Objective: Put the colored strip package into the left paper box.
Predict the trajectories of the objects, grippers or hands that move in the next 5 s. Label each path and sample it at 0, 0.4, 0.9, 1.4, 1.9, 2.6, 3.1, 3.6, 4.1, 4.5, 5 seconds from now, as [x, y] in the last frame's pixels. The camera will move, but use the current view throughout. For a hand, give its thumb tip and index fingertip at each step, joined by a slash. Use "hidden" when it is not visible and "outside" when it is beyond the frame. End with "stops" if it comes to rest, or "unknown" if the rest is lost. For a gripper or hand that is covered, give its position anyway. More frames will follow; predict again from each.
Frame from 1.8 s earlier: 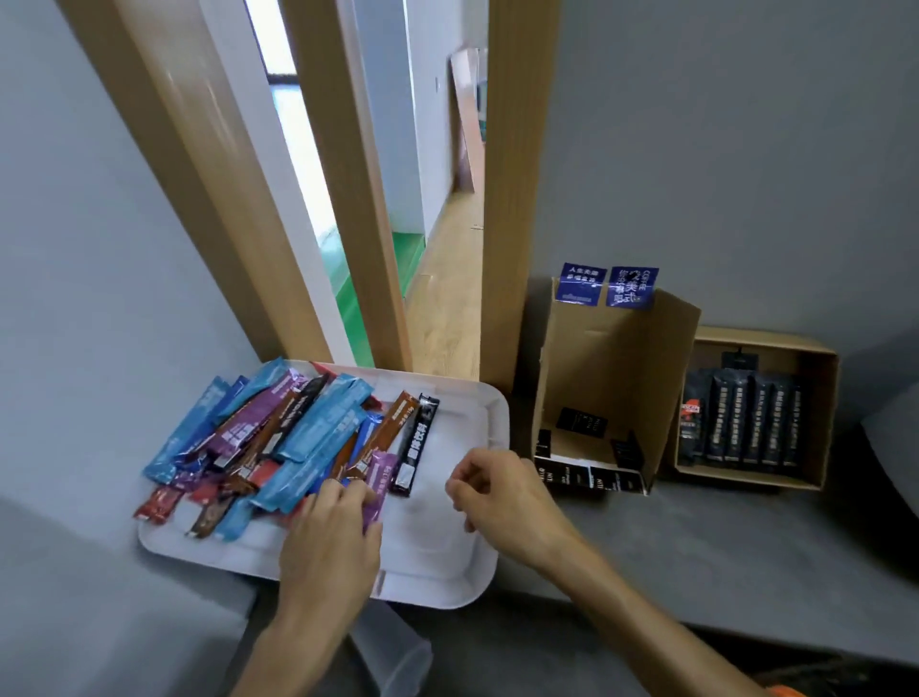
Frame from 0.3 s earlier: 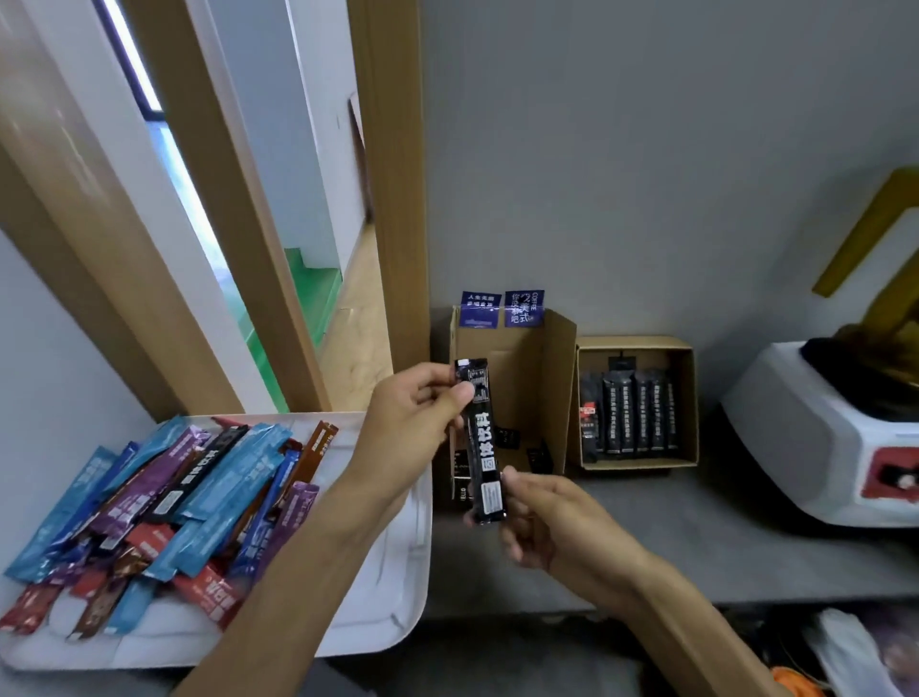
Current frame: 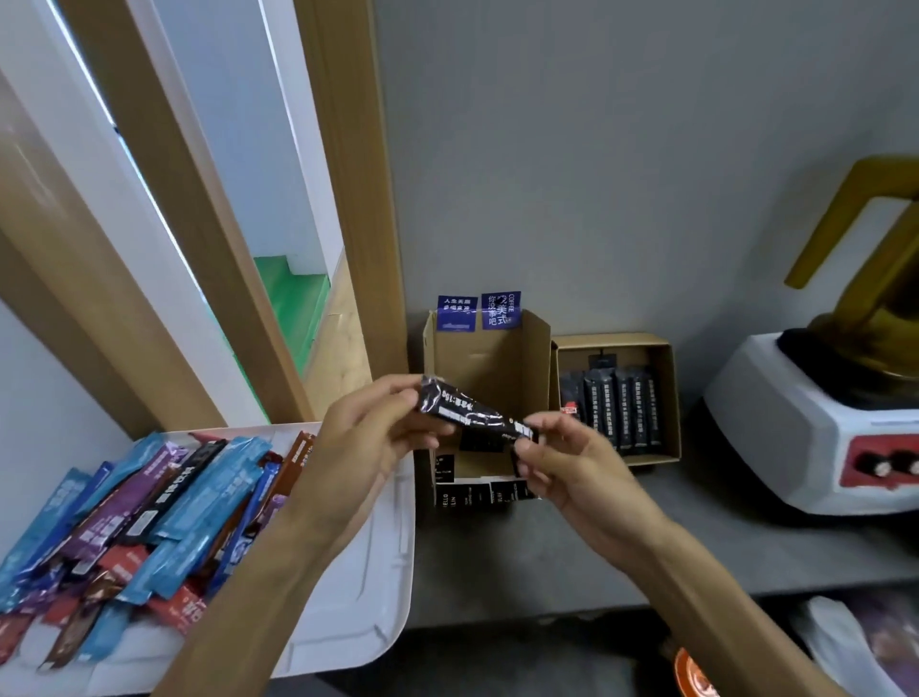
black stick packet: [478, 412] [463, 422] [471, 385] [448, 409] [444, 411] [445, 401] [434, 406] stops
purple stick packet: [276, 509] [276, 509] [276, 509] [276, 509] [276, 509] [276, 509] [276, 509] [267, 565] [366, 501] [442, 451] [466, 392]
left hand: [408, 392]/[440, 384] [399, 404]/[407, 392] [429, 455]/[417, 435] [433, 455]/[433, 434] [433, 454]/[429, 432] [421, 472]/[416, 447] [284, 560]/[249, 550] [346, 546]/[331, 543] [354, 475]/[341, 447] [426, 403]/[431, 373] [423, 365]/[430, 318]
right hand: [513, 448]/[521, 429] [522, 446]/[519, 431] [486, 326]/[471, 314] [462, 361]/[455, 345] [452, 365]/[455, 342] [448, 404]/[450, 398] [427, 484]/[431, 491] [389, 498]/[390, 497] [457, 507]/[452, 499] [457, 459]/[449, 453] [476, 411]/[472, 400]

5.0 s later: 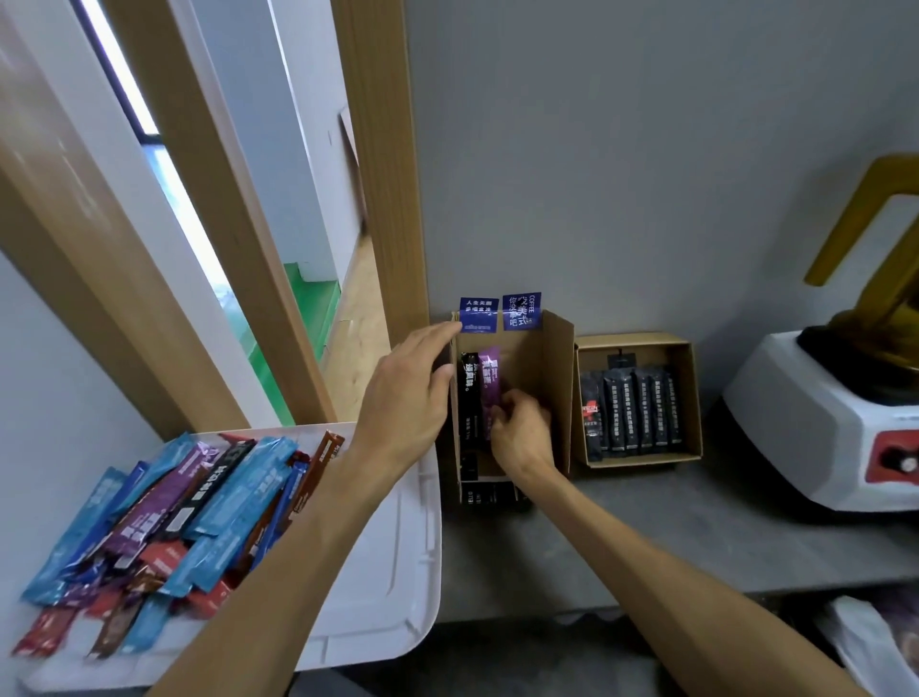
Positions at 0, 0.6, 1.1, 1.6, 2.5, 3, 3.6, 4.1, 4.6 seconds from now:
brown stick packet: [316, 471] [316, 471] [323, 471] [330, 470] [309, 521] [410, 474] [508, 382] stops
left hand: [451, 364]/[456, 319] [454, 363]/[456, 320] [343, 422]/[345, 417] [314, 496]/[294, 492] [218, 470]/[259, 470] [390, 442]/[392, 423] [460, 376]/[462, 315] stops
right hand: [498, 411]/[494, 400] [496, 412]/[498, 406] [495, 431]/[495, 436] [466, 488]/[465, 492] [349, 546]/[359, 539] [430, 497]/[423, 488] [517, 421]/[517, 410] [501, 427]/[522, 398] [494, 419]/[514, 399]

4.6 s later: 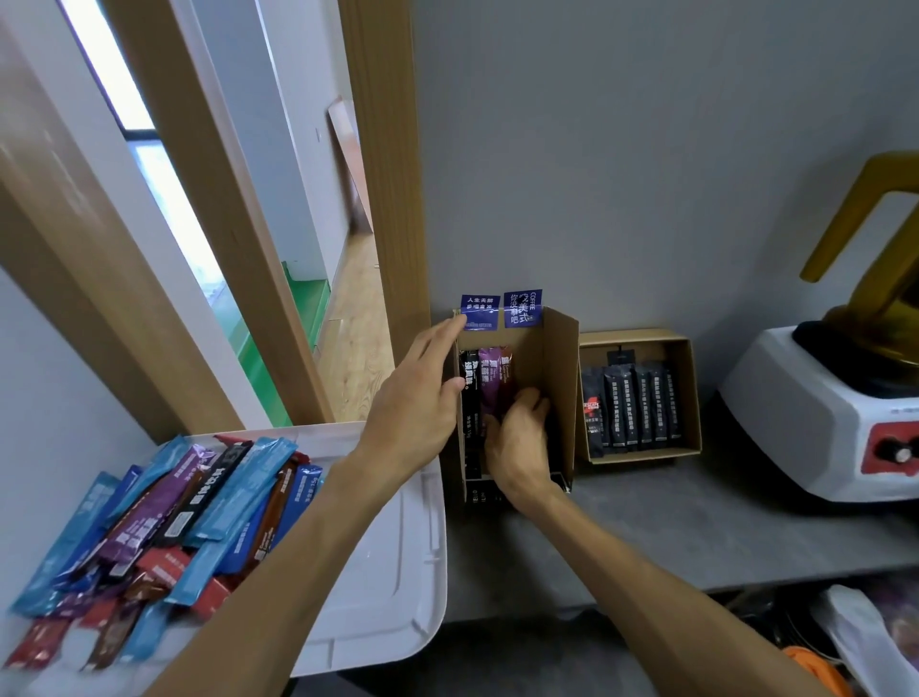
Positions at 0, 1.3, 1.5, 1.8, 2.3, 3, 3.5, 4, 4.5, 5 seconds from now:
light blue stick packet: hidden [311, 560] [308, 554] [316, 550] [387, 509] [536, 396] [538, 384] [535, 367] [534, 372] [535, 386]
left hand: [466, 376]/[461, 311] [303, 572]/[293, 583] [270, 525]/[282, 549] [255, 492]/[289, 501] [337, 467]/[347, 468] [533, 407]/[526, 393] [530, 390]/[525, 373] [542, 396]/[541, 384] [534, 425]/[540, 398] [405, 487]/[404, 475]
right hand: [496, 417]/[516, 396] [351, 545]/[331, 499] [345, 551]/[338, 530] [341, 573]/[342, 567] [437, 543]/[433, 542] [579, 401]/[583, 381] [573, 418]/[569, 402] [572, 418]/[568, 403] [573, 420]/[575, 416] [483, 458]/[484, 461]

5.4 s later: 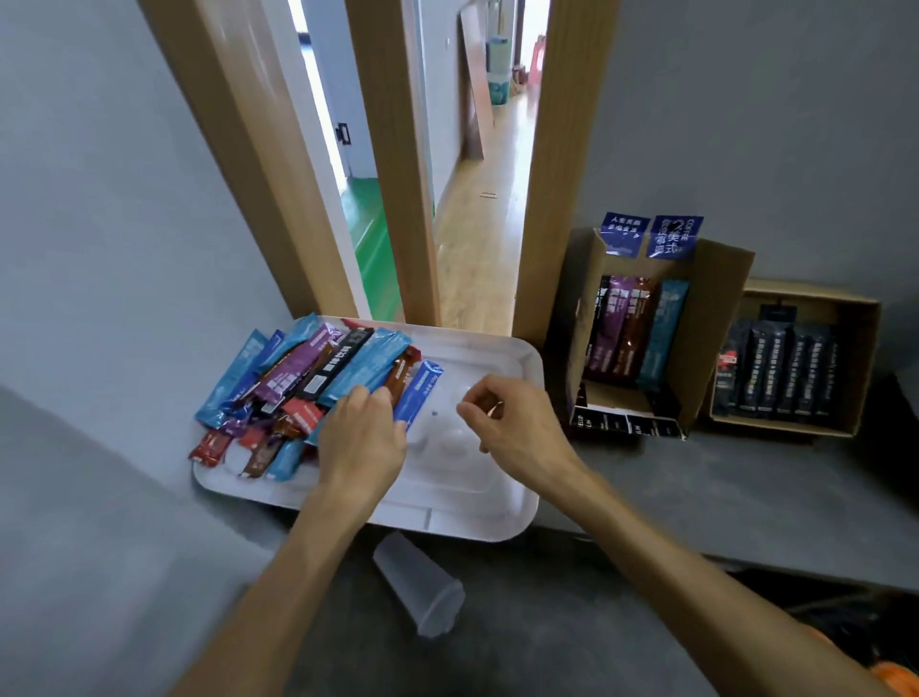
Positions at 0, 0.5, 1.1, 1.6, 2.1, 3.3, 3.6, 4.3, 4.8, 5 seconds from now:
dark blue stick packet: [416, 394] [432, 409] [476, 384] [666, 346] [660, 322] [656, 295] [646, 316] stops
light blue stick packet: [365, 366] [365, 366] [365, 366] [365, 366] [365, 366] [365, 366] [365, 366] [365, 366] [399, 369] [412, 367]
left hand: [405, 412]/[391, 402] [407, 400]/[408, 400] [470, 376]/[467, 366] [658, 344]/[657, 340] [649, 341]/[649, 309] [633, 363]/[664, 296] [635, 387]/[645, 334] [371, 385]/[349, 360] [367, 373]/[362, 343] [368, 353]/[366, 340]
right hand: [461, 400]/[463, 406] [454, 410]/[446, 386] [497, 406]/[495, 410] [680, 397]/[696, 401] [684, 409]/[697, 416] [668, 432]/[686, 387] [700, 421]/[717, 383] [457, 376]/[452, 350] [421, 384]/[424, 345] [433, 381]/[432, 364]

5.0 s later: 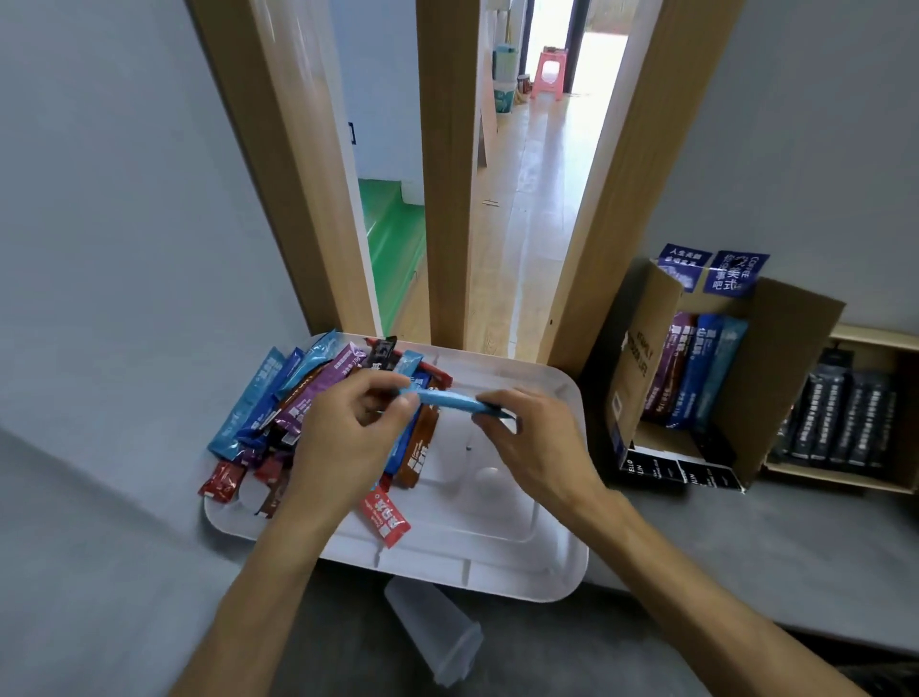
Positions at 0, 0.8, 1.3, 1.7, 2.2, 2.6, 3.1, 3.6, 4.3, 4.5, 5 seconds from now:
light blue stick packet: [451, 401] [700, 357] [688, 368] [647, 361] [646, 345] [653, 361] stops
light blue stick packet: [373, 448] [373, 448] [373, 448] [373, 448] [373, 448] [373, 448] [373, 448] [400, 430] [491, 458] [582, 452] [729, 440]
left hand: [413, 389]/[410, 374] [610, 339]/[617, 337] [654, 400]/[648, 342] [648, 398]/[648, 354] [648, 400]/[646, 356] [634, 398]/[628, 354] [406, 397]/[399, 392] [391, 453]/[371, 431] [476, 451]/[468, 424] [560, 446]/[553, 424] [650, 428]/[669, 442]
right hand: [474, 417]/[471, 397] [784, 373]/[770, 354] [710, 331]/[716, 303] [648, 348]/[653, 308] [635, 361]/[645, 331] [652, 352]/[657, 330] [535, 356]/[545, 356] [431, 412]/[429, 388] [539, 499]/[538, 459] [639, 490]/[635, 470] [789, 442]/[758, 427]

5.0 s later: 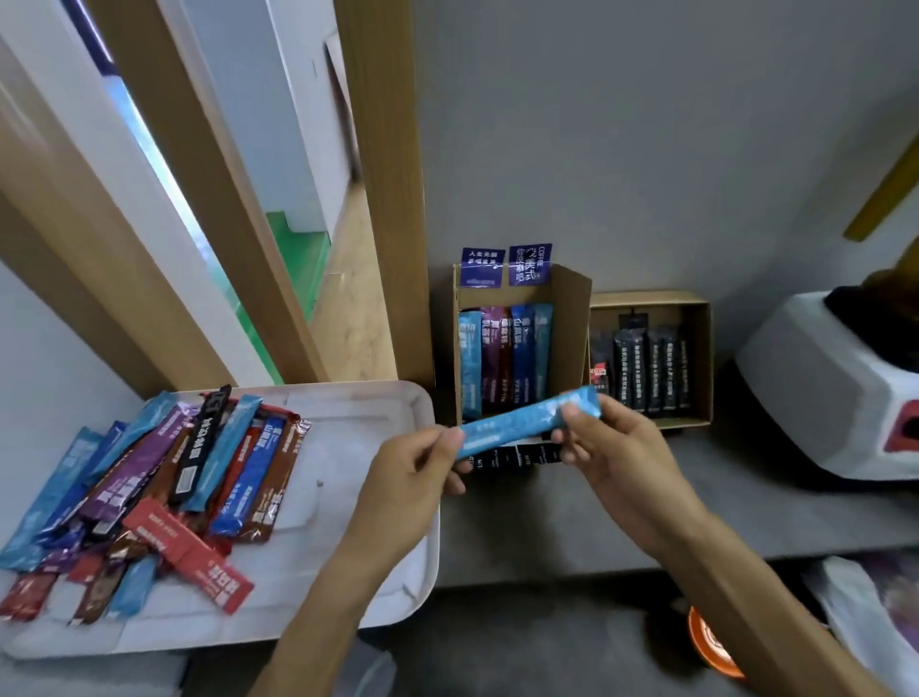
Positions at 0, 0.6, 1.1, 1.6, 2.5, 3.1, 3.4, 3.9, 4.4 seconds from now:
light blue stick packet: [526, 421] [496, 361] [488, 363] [488, 353] [487, 363] stops
red stick packet: [188, 555] [188, 555] [188, 555] [188, 555] [210, 556] [217, 546] [305, 515] [497, 481] [531, 348]
left hand: [455, 427]/[475, 436] [460, 427]/[460, 413] [460, 427]/[459, 416] [459, 428]/[458, 413] [177, 522]/[165, 479] [181, 531]/[192, 483] [254, 509]/[270, 468] [503, 467]/[509, 458] [536, 349]/[529, 339]
right hand: [566, 412]/[548, 403] [505, 335]/[501, 324] [491, 349]/[501, 326] [486, 357]/[486, 346] [250, 563]/[263, 550] [222, 571]/[238, 551] [335, 529]/[336, 528] [520, 483]/[518, 484] [569, 437]/[575, 417]

